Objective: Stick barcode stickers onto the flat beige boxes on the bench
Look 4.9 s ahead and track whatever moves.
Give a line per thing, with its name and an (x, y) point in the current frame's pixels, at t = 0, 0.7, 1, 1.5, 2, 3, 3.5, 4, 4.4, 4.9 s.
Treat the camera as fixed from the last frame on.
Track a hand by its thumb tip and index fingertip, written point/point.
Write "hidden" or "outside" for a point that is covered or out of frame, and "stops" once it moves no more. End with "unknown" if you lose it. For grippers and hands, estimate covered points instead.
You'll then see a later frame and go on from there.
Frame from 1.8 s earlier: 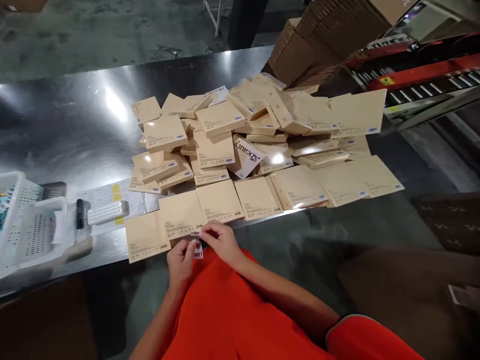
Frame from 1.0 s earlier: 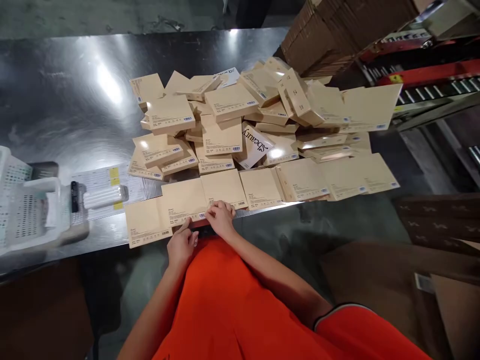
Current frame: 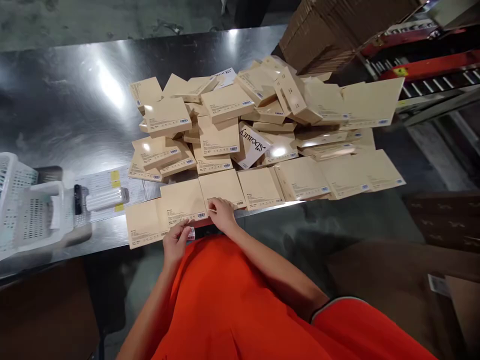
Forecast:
barcode sticker strip: (190, 234) (225, 224) (232, 222) (234, 229) (230, 233) (234, 232) hidden hidden hidden hidden
left hand: (189, 227)/(192, 235) (227, 222)/(226, 224) (232, 220)/(232, 227) (232, 219)/(232, 228) (230, 221)/(228, 234) (236, 221)/(232, 232) (236, 222)/(236, 227) stops
right hand: (208, 211)/(207, 210) (233, 222)/(232, 220) (239, 218)/(240, 220) (250, 203)/(249, 206) (244, 203)/(244, 207) (243, 201)/(245, 206) (247, 200)/(243, 202) (244, 203)/(245, 207) stops

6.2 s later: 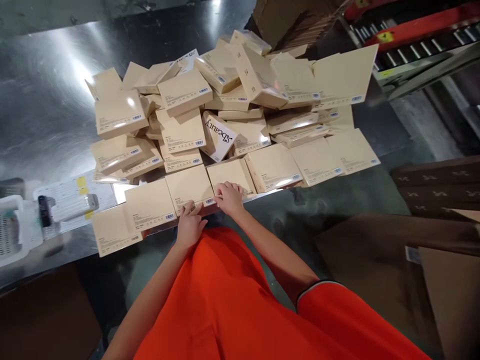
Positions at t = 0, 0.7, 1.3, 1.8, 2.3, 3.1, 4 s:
barcode sticker strip: hidden (200, 220) (241, 216) (245, 221) hidden hidden (169, 225)
left hand: (205, 220)/(203, 228) (201, 209)/(204, 214) (243, 215)/(240, 218) (246, 214)/(243, 224) (242, 215)/(241, 223) (242, 215)/(240, 223) (166, 216)/(169, 223)
right hand: (214, 196)/(217, 194) (219, 197)/(218, 196) (249, 212)/(245, 210) (267, 189)/(262, 193) (257, 193)/(256, 199) (253, 193)/(255, 194) (230, 203)/(227, 184)

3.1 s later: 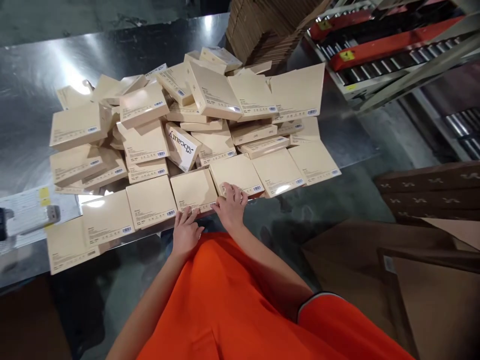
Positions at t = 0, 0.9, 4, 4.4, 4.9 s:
barcode sticker strip: hidden (121, 238) (243, 205) (247, 213) (234, 166)
flat beige box: (108, 217) (108, 214) (186, 89) (186, 89) hidden
flat beige box: (151, 202) (152, 201) (228, 87) (228, 87) hidden
flat beige box: (193, 191) (193, 190) (272, 89) (272, 89) hidden
flat beige box: (236, 176) (236, 176) (243, 187) (249, 194) (230, 90)
flat beige box: (278, 172) (278, 172) (282, 176) (307, 178) (267, 84)
flat beige box: (314, 162) (314, 162) (322, 162) (358, 152) (305, 70)
left hand: (202, 226)/(200, 234) (117, 228)/(123, 235) (243, 195)/(238, 206) (243, 192)/(233, 199) (218, 84)/(208, 95)
right hand: (215, 203)/(217, 204) (195, 213)/(190, 194) (301, 190)/(299, 174) (344, 188)/(342, 174) (273, 124)/(273, 93)

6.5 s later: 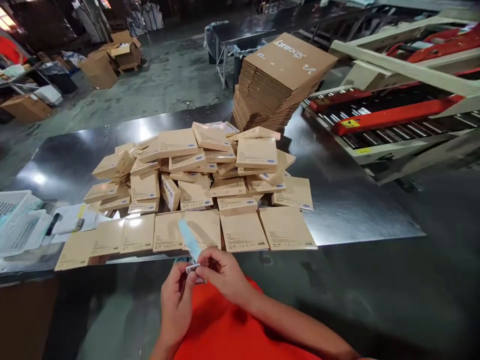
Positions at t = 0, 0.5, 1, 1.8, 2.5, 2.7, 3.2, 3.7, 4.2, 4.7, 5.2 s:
barcode sticker strip: (193, 262) (179, 298) hidden hidden hidden hidden (208, 260) (218, 260) (222, 260) (238, 266) (238, 268)
left hand: (195, 271)/(195, 273) (159, 297)/(154, 319) unknown
right hand: (196, 268)/(199, 267) (193, 249)/(195, 253) (220, 244)/(220, 248) (219, 244)/(220, 248) (214, 242)/(222, 245) (221, 241)/(223, 242) (210, 255)/(211, 253) (224, 253)/(226, 254) (228, 252)/(228, 256) (266, 243)/(268, 247) (264, 243)/(267, 248)

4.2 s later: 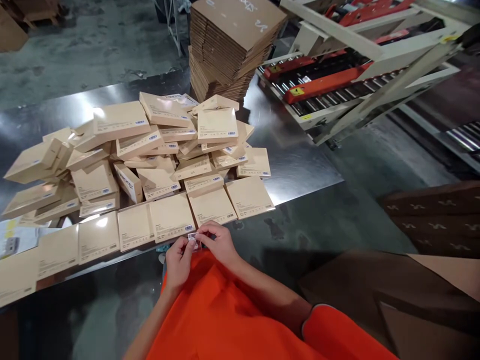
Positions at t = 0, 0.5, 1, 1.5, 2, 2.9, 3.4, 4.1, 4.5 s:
barcode sticker strip: (193, 243) (211, 242) (211, 243) (210, 242) (206, 230) (213, 251) stops
left hand: (193, 240)/(194, 249) (212, 241)/(213, 247) (210, 241)/(212, 248) (211, 239)/(212, 246) (205, 228)/(206, 225) (217, 241)/(214, 250) stops
right hand: (197, 233)/(198, 237) (234, 214)/(236, 217) (232, 214)/(236, 218) (234, 212)/(237, 211) (207, 228)/(208, 227) (269, 203)/(271, 207) (270, 205)/(270, 210) (265, 208)/(271, 209) (269, 203)/(269, 203)

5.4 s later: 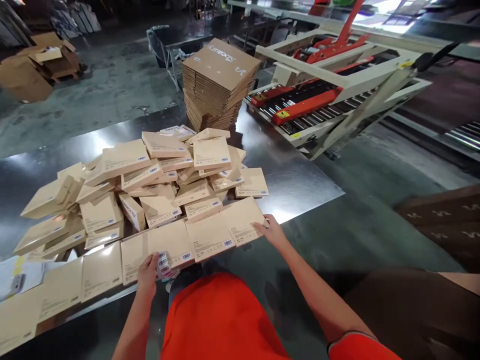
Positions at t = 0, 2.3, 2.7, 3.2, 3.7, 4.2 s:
barcode sticker strip: (163, 265) hidden hidden (183, 259) (184, 262) (199, 282)
flat beige box: (170, 244) (129, 152) stops
flat beige box: (210, 235) (180, 148) (176, 145) stops
flat beige box: (245, 220) (217, 143) stops
right hand: (255, 223)/(260, 219) (176, 142)/(182, 135) (171, 224)/(163, 214) (186, 258)/(189, 254) (187, 260)/(192, 265) (270, 222)/(272, 226)

